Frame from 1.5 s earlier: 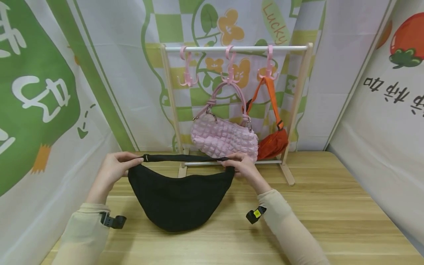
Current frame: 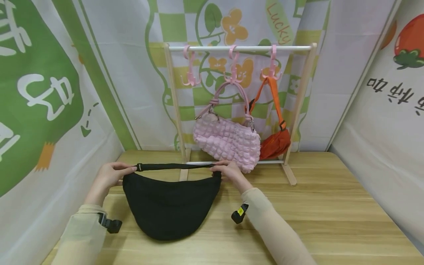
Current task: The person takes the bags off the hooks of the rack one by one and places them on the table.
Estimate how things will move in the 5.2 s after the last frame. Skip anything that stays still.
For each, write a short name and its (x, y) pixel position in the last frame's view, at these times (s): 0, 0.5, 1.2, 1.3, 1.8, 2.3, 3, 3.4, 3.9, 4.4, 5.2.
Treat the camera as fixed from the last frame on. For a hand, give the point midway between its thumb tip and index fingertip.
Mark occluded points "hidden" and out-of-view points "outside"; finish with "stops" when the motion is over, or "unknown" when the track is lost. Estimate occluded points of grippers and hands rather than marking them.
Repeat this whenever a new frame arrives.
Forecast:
black crescent bag: (170, 209) (167, 211) (166, 214) (166, 215) (167, 217) (167, 220) stops
left hand: (134, 167) (132, 170) (130, 175) (130, 176) (132, 180) (131, 183) (132, 185) (134, 186) stops
right hand: (206, 165) (203, 167) (201, 172) (200, 173) (200, 176) (201, 178) (202, 180) stops

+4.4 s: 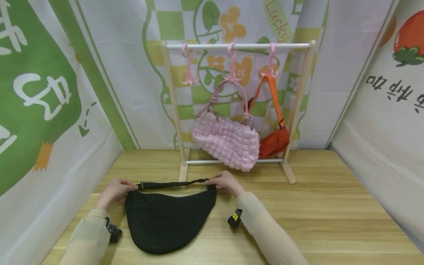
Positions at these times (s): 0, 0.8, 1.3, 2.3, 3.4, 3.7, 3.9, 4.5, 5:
left hand: (134, 187) (133, 188) (133, 187) (135, 161) (147, 136) (152, 129) (153, 125) (157, 114) (162, 107)
right hand: (202, 180) (204, 179) (207, 178) (218, 163) (231, 137) (235, 132) (237, 128) (244, 116) (246, 112)

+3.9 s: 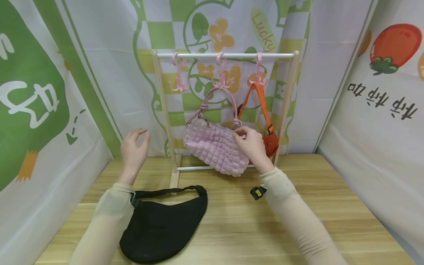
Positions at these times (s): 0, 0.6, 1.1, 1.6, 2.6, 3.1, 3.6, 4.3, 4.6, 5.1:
left hand: (144, 131) (148, 120) (153, 114) (157, 105) (167, 94) (173, 91) (179, 86) (187, 76) (189, 72) (197, 67)
right hand: (227, 133) (234, 122) (236, 117) (234, 113) (231, 106) (230, 105) (229, 103) (227, 101) stops

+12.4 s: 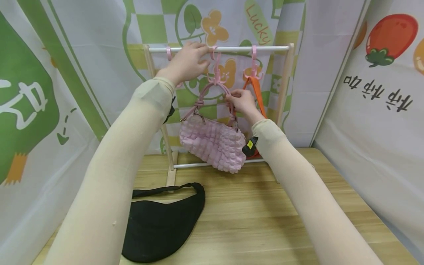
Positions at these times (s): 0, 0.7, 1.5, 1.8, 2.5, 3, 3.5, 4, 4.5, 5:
pink quilted handbag: (213, 143) (213, 143) (214, 143) (216, 144) (217, 144) (218, 142) (219, 139) (220, 137) stops
right hand: (221, 96) (221, 95) (219, 93) (219, 91) (219, 88) (220, 85) (220, 82) (221, 79) (223, 76) (227, 75)

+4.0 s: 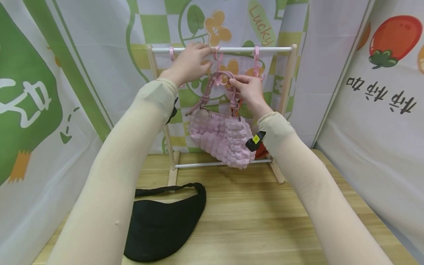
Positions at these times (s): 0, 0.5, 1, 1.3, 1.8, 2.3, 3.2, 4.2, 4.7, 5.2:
pink quilted handbag: (222, 138) (223, 137) (224, 136) (224, 136) (228, 139) (232, 141) (234, 145) (232, 150) (231, 152) (230, 153)
right hand: (224, 79) (226, 77) (229, 75) (229, 75) (234, 76) (238, 79) (240, 83) (239, 88) (238, 91) (237, 93)

